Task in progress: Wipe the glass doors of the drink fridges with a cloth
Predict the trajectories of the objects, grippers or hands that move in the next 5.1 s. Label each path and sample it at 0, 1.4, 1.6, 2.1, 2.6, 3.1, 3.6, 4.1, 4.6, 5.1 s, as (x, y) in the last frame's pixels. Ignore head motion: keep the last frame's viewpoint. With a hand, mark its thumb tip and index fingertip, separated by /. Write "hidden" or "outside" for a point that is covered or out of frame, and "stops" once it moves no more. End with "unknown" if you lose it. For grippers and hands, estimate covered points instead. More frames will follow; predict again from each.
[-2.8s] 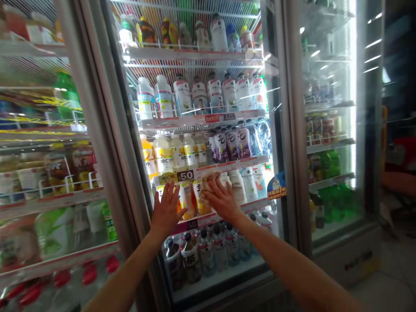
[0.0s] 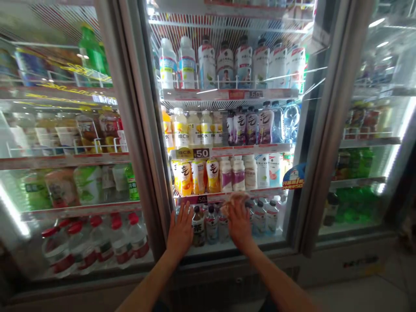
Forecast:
beige cleaning cloth: (234, 203) (209, 212) (227, 193) (240, 181) (255, 178) (273, 186) (285, 202) (263, 152) (247, 145) (267, 130)
left hand: (188, 225)/(193, 208) (189, 232)/(192, 214) (197, 223)/(200, 206) (206, 217)/(209, 202) (215, 211)/(219, 195) (222, 210)/(227, 194) (224, 207)/(230, 193) (214, 185)/(219, 170) (199, 169)/(196, 154) (195, 163)/(193, 148)
right hand: (233, 218)/(231, 204) (214, 224)/(205, 213) (225, 213)/(220, 201) (235, 204)/(232, 192) (249, 199)/(247, 187) (265, 200)/(265, 187) (278, 205)/(281, 193) (265, 165)/(264, 152) (250, 162)/(244, 152) (259, 147)/(257, 136)

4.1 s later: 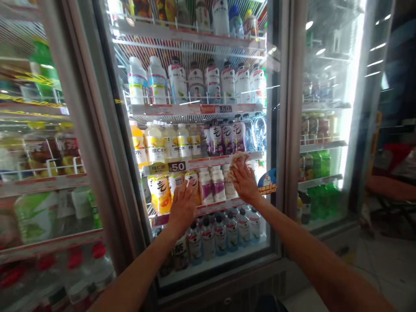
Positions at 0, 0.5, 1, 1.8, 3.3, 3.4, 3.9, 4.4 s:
beige cleaning cloth: (238, 163) (222, 157) (238, 143) (219, 127) (147, 150) (172, 118) (205, 120) (265, 132)
left hand: (191, 201)/(196, 185) (174, 186)/(171, 170) (170, 180)/(167, 164) (165, 168)/(161, 152) (130, 183)/(135, 164) (135, 180)/(139, 161) (154, 177)/(156, 159) (163, 179)/(160, 161)
right hand: (241, 175)/(239, 162) (226, 174)/(220, 163) (233, 159)/(231, 148) (223, 144)/(219, 133) (161, 165)/(147, 160) (171, 147)/(162, 137) (198, 147)/(192, 135) (250, 144)/(248, 131)

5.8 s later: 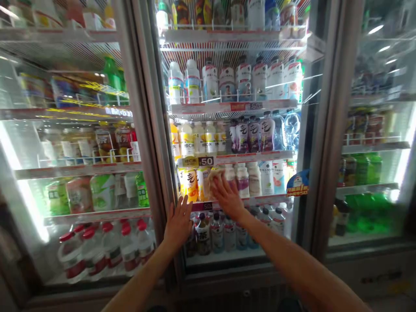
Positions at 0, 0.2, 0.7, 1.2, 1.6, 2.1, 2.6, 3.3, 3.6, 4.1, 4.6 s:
beige cleaning cloth: (215, 179) (201, 203) (199, 197) (243, 180) (258, 181) (291, 186) (301, 203) (245, 198) (219, 227) (192, 199) (227, 193)
left hand: (190, 219)/(193, 203) (182, 226)/(188, 209) (182, 230)/(186, 214) (203, 220)/(206, 204) (216, 220)/(221, 204) (228, 221)/(233, 205) (224, 223)/(229, 208) (204, 236)/(209, 219) (193, 240)/(199, 223) (182, 240)/(186, 222) (195, 231)/(197, 214)
right hand: (219, 200)/(211, 190) (205, 216)/(196, 207) (205, 216)/(195, 208) (241, 205)/(236, 194) (253, 204)/(250, 192) (279, 200)/(282, 188) (290, 209)/(295, 198) (241, 221)/(236, 207) (222, 240)/(212, 229) (194, 225)/(187, 214) (225, 218)/(220, 206)

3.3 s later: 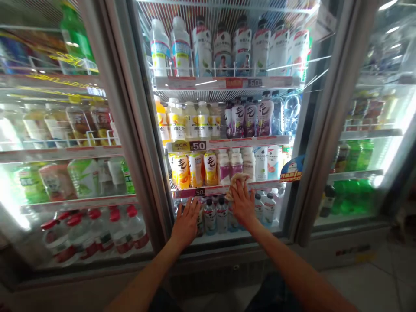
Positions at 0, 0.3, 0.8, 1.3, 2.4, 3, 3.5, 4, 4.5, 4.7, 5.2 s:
beige cleaning cloth: (237, 184) (211, 212) (183, 186) (219, 179) (258, 158) (269, 138) (278, 126) (283, 117) (268, 106) (205, 123) (161, 127)
left hand: (195, 221)/(201, 205) (183, 225)/(190, 209) (172, 226)/(176, 208) (185, 217)/(188, 200) (206, 190)/(208, 175) (191, 173)/(192, 159) (183, 164)/(181, 149) (182, 162)/(179, 146) (179, 160)/(177, 145) (177, 157)/(174, 142) (164, 151)/(160, 133)
right hand: (232, 206)/(228, 193) (213, 224)/(204, 214) (185, 211)/(177, 200) (217, 203)/(212, 192) (251, 177)/(250, 166) (265, 152)/(264, 139) (264, 141)/(264, 130) (264, 130)/(265, 118) (250, 126)/(251, 111) (215, 140)/(205, 132) (172, 144)/(158, 138)

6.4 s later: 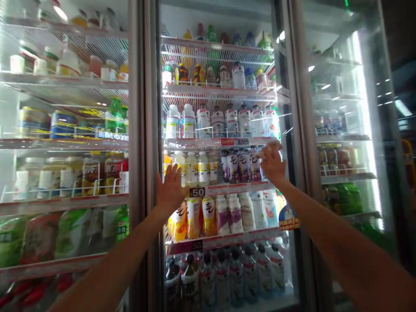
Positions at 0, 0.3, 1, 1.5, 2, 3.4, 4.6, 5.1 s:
beige cleaning cloth: (270, 148) (219, 153) (234, 148) (205, 162) (190, 158) (177, 200) (175, 184) (190, 209)
left hand: (186, 184)/(180, 168) (185, 181)/(178, 164) (181, 182)/(175, 166) (215, 175)/(211, 160) (199, 174)/(199, 160) (182, 208)/(183, 192) (182, 206)/(183, 190) (184, 218)/(192, 206)
right hand: (260, 161)/(259, 151) (228, 170)/(219, 161) (229, 164)/(224, 155) (216, 180)/(217, 168) (242, 186)/(243, 171) (242, 186)/(243, 171) (242, 193)/(242, 177) (240, 198)/(238, 183)

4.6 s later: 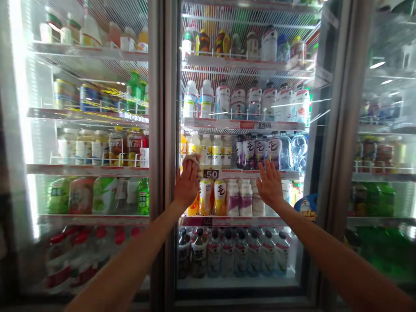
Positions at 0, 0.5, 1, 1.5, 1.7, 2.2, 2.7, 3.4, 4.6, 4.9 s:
beige cleaning cloth: (191, 164) (204, 189) (209, 166) (282, 163) (244, 163) (251, 171) (253, 175) (286, 192) (304, 199) (294, 196)
left hand: (197, 185)/(199, 171) (198, 197)/(206, 187) (206, 188)/(203, 166) (203, 189)/(200, 167) (203, 188)/(200, 167) (203, 187)/(201, 166) (204, 189)/(202, 171) (206, 205)/(206, 186) (201, 211)/(199, 191) (202, 211)/(200, 193)
right hand: (258, 180)/(259, 164) (255, 185)/(255, 170) (202, 180)/(204, 167) (270, 165)/(275, 155) (243, 176)/(244, 163) (255, 182)/(252, 169) (253, 188)/(251, 176) (276, 201)/(278, 189) (286, 204)/(295, 193) (287, 206)/(290, 194)

